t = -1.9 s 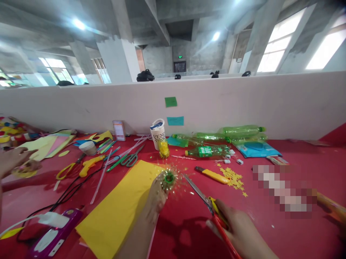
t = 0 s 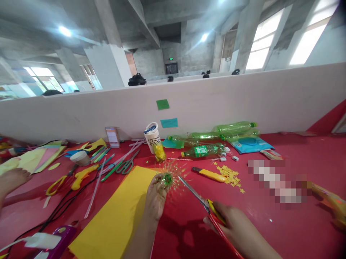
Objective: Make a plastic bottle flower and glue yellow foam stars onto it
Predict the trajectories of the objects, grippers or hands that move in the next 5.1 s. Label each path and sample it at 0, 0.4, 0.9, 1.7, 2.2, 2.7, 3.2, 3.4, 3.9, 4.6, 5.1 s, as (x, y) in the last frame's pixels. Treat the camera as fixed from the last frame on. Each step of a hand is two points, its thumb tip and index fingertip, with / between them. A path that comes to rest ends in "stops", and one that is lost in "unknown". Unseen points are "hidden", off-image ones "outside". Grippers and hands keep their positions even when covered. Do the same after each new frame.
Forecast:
red and yellow handled scissors: (208, 207) (209, 209) (208, 208) (210, 205) (207, 210) (207, 209) (216, 192) (211, 197) (209, 204) (210, 208) (212, 207)
right hand: (206, 218)/(217, 223) (206, 219)/(219, 225) (207, 220)/(220, 224) (206, 217)/(218, 223) (204, 221)/(216, 228) (205, 220)/(217, 226) (210, 197)/(218, 205) (205, 207)/(215, 212) (205, 215)/(217, 219) (210, 222)/(221, 226) (209, 220)/(222, 224)

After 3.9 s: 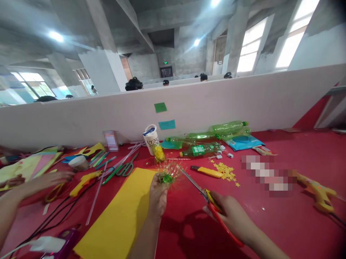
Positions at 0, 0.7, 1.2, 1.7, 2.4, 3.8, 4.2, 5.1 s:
right hand: (205, 207)/(216, 210) (209, 213)/(220, 216) (209, 211)/(220, 214) (208, 211)/(223, 219) (208, 203)/(220, 216) (213, 205)/(214, 222) (209, 203)/(216, 222) unknown

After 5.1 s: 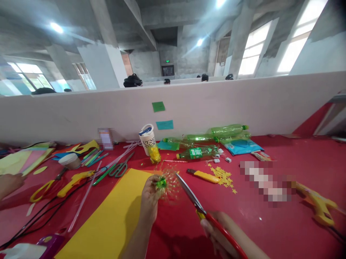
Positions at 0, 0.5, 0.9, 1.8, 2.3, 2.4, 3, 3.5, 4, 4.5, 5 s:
green plastic bottle flower: (163, 183) (163, 181) (166, 181) (161, 183) (170, 170) (175, 165) (180, 162) (181, 163) (185, 163) (189, 167) (189, 169)
red and yellow handled scissors: (205, 200) (207, 196) (207, 196) (208, 189) (214, 185) stops
left hand: (164, 187)/(158, 179) (159, 183)/(159, 180) (163, 184)/(164, 178) (159, 185)/(163, 185) (171, 177)/(170, 164) (174, 173)/(172, 158) (182, 170)/(177, 154) (182, 169)/(177, 156) (185, 171)/(179, 153) (186, 173)/(187, 160) (185, 174)/(186, 157)

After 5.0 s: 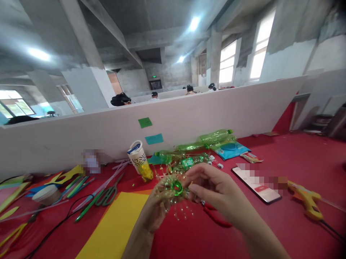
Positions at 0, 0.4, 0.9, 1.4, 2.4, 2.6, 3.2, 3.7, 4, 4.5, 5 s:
green plastic bottle flower: (177, 187) (175, 187) (173, 185) (174, 186) (174, 183) (173, 182) stops
left hand: (175, 192)/(174, 173) (173, 192)/(171, 171) (171, 189)/(168, 169) (171, 192)/(168, 171) (173, 189)/(169, 170) (173, 188)/(168, 168) (172, 187)/(166, 168) (172, 188)/(165, 170) (173, 188)/(167, 172) (171, 187)/(165, 170) (175, 189)/(170, 174)
right hand: (191, 186)/(188, 179) (187, 188)/(186, 182) (185, 186)/(178, 181) (188, 187)/(184, 190) (187, 186)/(182, 182) (186, 186)/(182, 177) (186, 187)/(179, 179) (187, 186)/(179, 181) (188, 185)/(183, 187) (189, 188)/(184, 189) (189, 188)/(185, 184)

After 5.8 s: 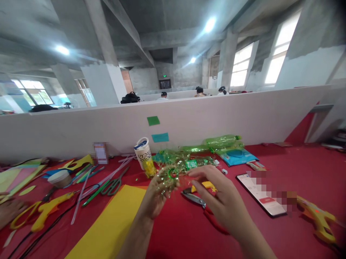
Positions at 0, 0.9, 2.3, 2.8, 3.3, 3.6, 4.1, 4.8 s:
right hand: (197, 182)/(190, 180) (208, 189)/(201, 185) (187, 185)/(183, 181) (189, 184)/(183, 183) (190, 186)/(183, 187) (189, 189)/(184, 186) (193, 183)/(187, 185) (190, 183)/(189, 179)

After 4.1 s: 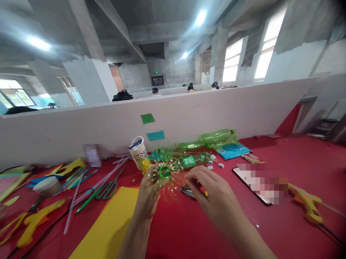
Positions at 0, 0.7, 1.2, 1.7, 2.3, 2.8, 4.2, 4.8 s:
green plastic bottle flower: (165, 173) (172, 175) (170, 172) (172, 174) (169, 172) (168, 171) stops
left hand: (169, 178)/(163, 164) (175, 181)/(169, 163) (175, 179)/(168, 163) (175, 180)/(171, 164) (172, 178)/(167, 162) (172, 179)/(167, 163) (169, 176)/(167, 169) (170, 177)/(166, 169)
right hand: (193, 181)/(186, 184) (190, 182)/(188, 178) (189, 181)/(185, 185) (186, 182)/(181, 179) (185, 181)/(179, 179) (186, 181)/(178, 176) (221, 166)/(206, 161) (226, 169)/(223, 169)

